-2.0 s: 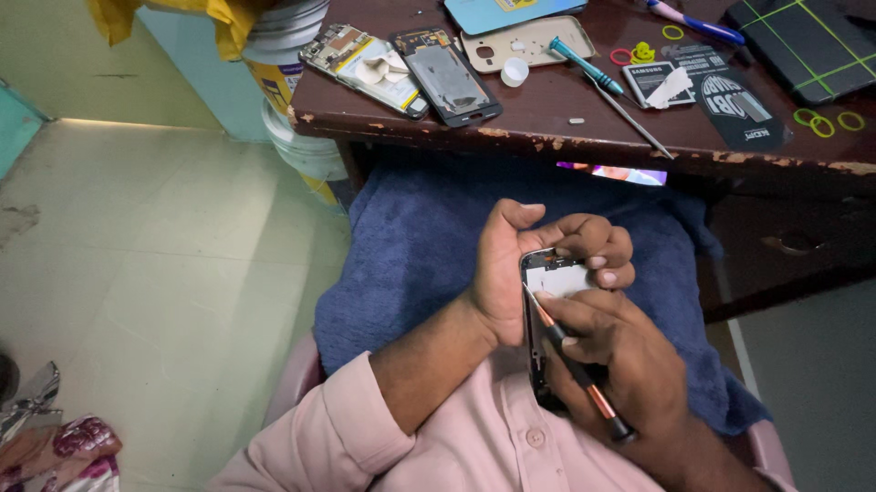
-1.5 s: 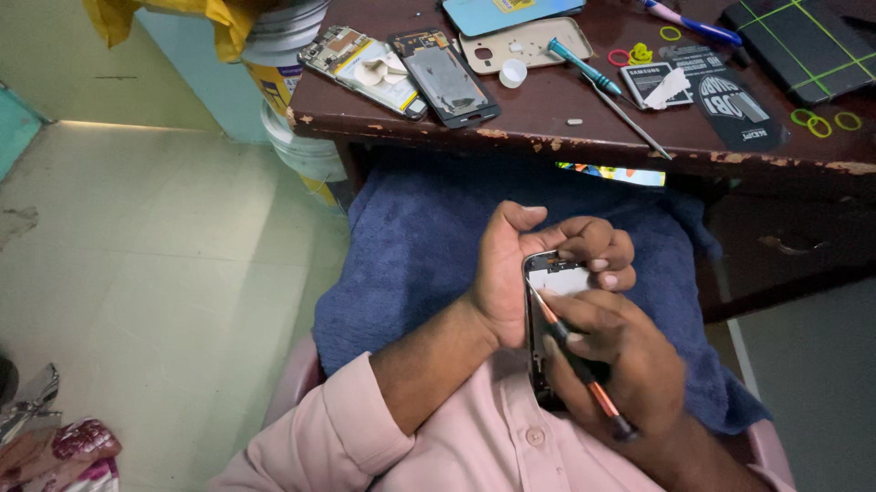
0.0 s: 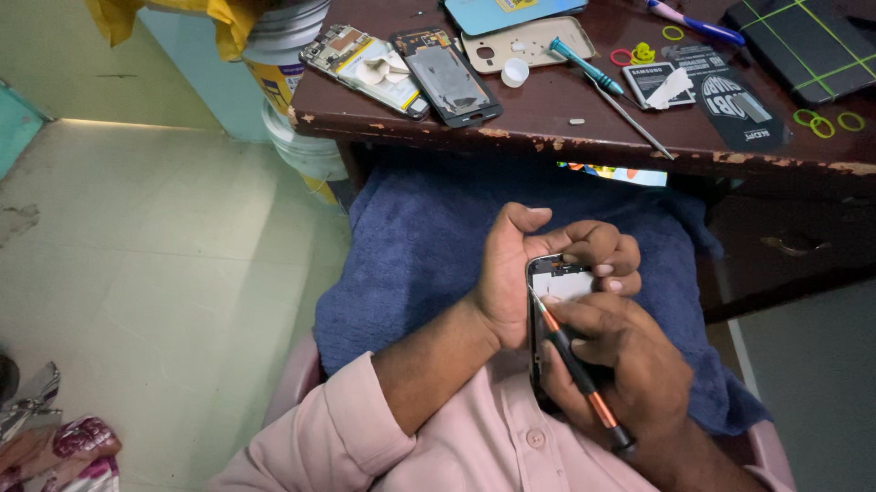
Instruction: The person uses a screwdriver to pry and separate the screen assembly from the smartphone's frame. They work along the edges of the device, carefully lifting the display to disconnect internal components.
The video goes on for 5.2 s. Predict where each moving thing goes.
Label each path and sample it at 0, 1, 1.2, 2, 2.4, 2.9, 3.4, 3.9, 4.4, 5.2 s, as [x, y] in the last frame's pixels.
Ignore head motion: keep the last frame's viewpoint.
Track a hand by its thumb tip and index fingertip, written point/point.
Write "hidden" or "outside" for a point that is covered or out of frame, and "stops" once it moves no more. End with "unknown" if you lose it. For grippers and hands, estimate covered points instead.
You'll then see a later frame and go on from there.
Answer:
opened smartphone frame with white backing: [568, 329] [569, 324] [556, 310] [560, 342] [557, 344] [554, 343] [556, 340] [554, 339] [540, 321] [563, 325]
black and orange screwdriver: [575, 366] [589, 358] [651, 355] [656, 323] [658, 327] [660, 322] [670, 323] [673, 323] [705, 326] [574, 350]
left hand: [539, 207]/[549, 264] [537, 206]/[553, 256] [542, 189]/[568, 228] [616, 244]/[625, 313] [627, 245]/[640, 323] [624, 243]/[642, 321] [621, 248]/[627, 317] [629, 249]/[645, 316] [600, 214]/[627, 274] [524, 183]/[543, 251]
right hand: [542, 345]/[585, 339] [556, 330]/[600, 331] [614, 309]/[632, 305] [613, 295]/[627, 271] [612, 297]/[632, 275] [603, 299]/[626, 275] [603, 293]/[640, 281] [635, 289]/[646, 284] [681, 286]/[670, 292] [544, 339]/[581, 333]

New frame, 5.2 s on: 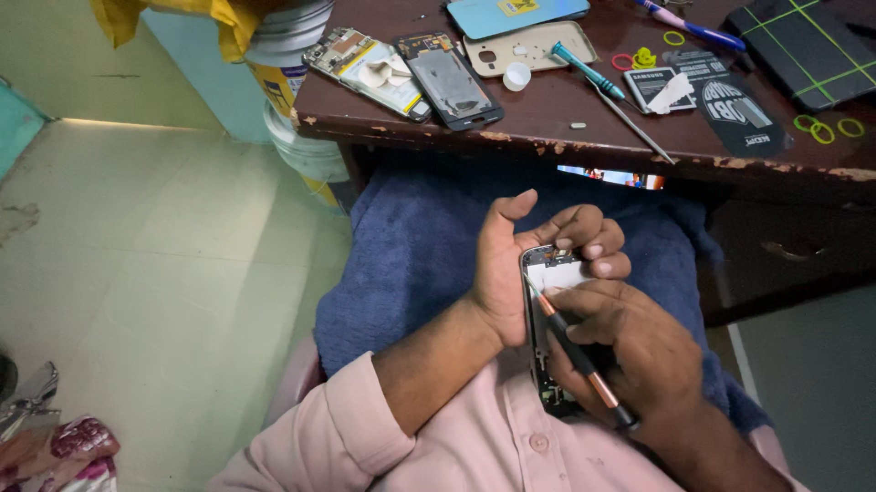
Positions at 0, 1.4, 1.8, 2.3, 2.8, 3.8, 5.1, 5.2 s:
left hand: [525, 187]/[544, 254] [541, 195]/[551, 259] [532, 193]/[547, 261] [533, 194]/[549, 261] [539, 201]/[550, 269] stops

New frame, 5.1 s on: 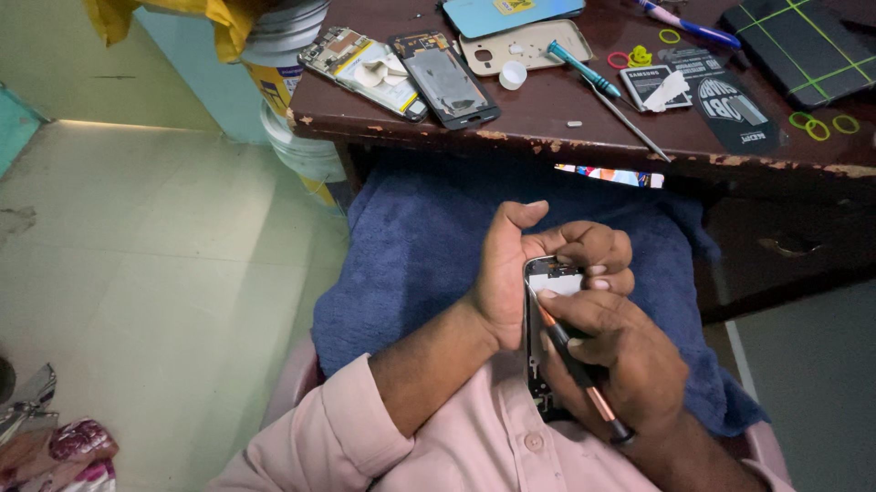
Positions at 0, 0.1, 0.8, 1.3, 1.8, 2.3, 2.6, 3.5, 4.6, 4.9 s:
black and orange screwdriver: [575, 364] [571, 358] [565, 352] [574, 355] [565, 348] [572, 358] [577, 350] [553, 352] stops
right hand: [538, 341]/[587, 341] [539, 339]/[584, 338] [533, 332]/[577, 331] [536, 331]/[578, 332] [533, 327]/[578, 331] [535, 333]/[584, 337] [542, 332]/[586, 332] [524, 324]/[557, 311] [531, 327]/[550, 307] [527, 329]/[552, 329]

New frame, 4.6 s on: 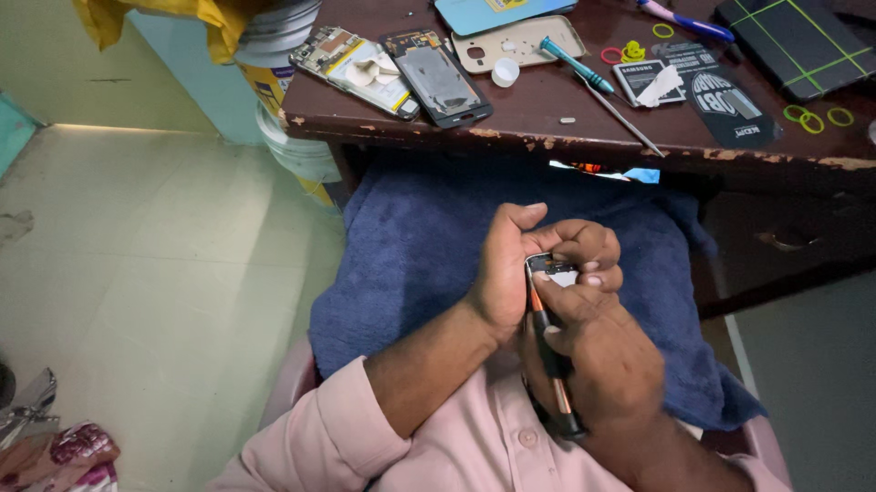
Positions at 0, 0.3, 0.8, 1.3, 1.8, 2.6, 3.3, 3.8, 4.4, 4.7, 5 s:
opened smartphone frame with white backing: [556, 329] [555, 329] [555, 330] [558, 337] [557, 320] [567, 298] [555, 315] [545, 280] hidden hidden hidden
black and orange screwdriver: [550, 353] [548, 349] [558, 346] [602, 333] [608, 340] [614, 342] [612, 349] stops
left hand: [537, 205]/[545, 259] [537, 204]/[548, 257] [536, 202]/[545, 254] [540, 207]/[559, 256] [544, 210]/[585, 251] [543, 237]/[587, 267] [517, 215]/[582, 263] [512, 227]/[561, 236] [538, 248]/[572, 250] [551, 257]/[576, 261] [541, 255]/[574, 255]
right hand: [526, 327]/[544, 307] [523, 329]/[547, 328] [532, 332]/[551, 305] [551, 292]/[563, 264] [562, 308]/[579, 287] [575, 319]/[584, 312] [564, 314]/[574, 303] [548, 304]/[556, 290] [551, 315]/[550, 306] [556, 320]/[555, 313] [562, 318]/[559, 319]

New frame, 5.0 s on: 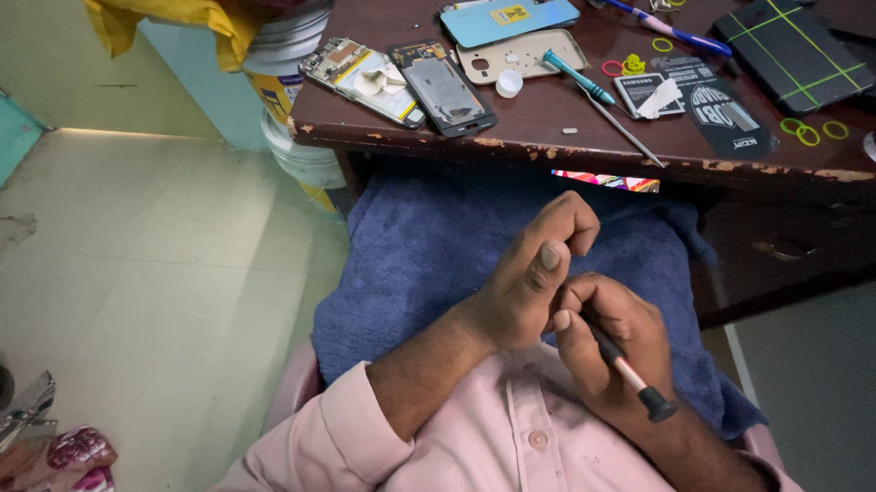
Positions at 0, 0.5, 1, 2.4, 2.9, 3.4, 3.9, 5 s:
opened smartphone frame with white backing: hidden [544, 289] [530, 287] [626, 294] [625, 298] [618, 296] [622, 301] [610, 293]
black and orange screwdriver: [608, 346] [650, 354] [685, 309] [617, 407] [628, 407] [627, 396] [631, 407] [620, 394]
left hand: [545, 252]/[576, 254] [477, 203]/[552, 234] [400, 149]/[483, 201] [568, 223]/[649, 255] [576, 229]/[652, 267] [564, 224]/[630, 259] [570, 234]/[639, 268] [566, 224]/[624, 260]
right hand: [563, 316]/[561, 318] [599, 303]/[588, 305] [619, 278]/[604, 302] [577, 394]/[600, 374] [588, 400]/[613, 381] [580, 380]/[616, 374] [586, 384]/[622, 377] [574, 369]/[618, 372]

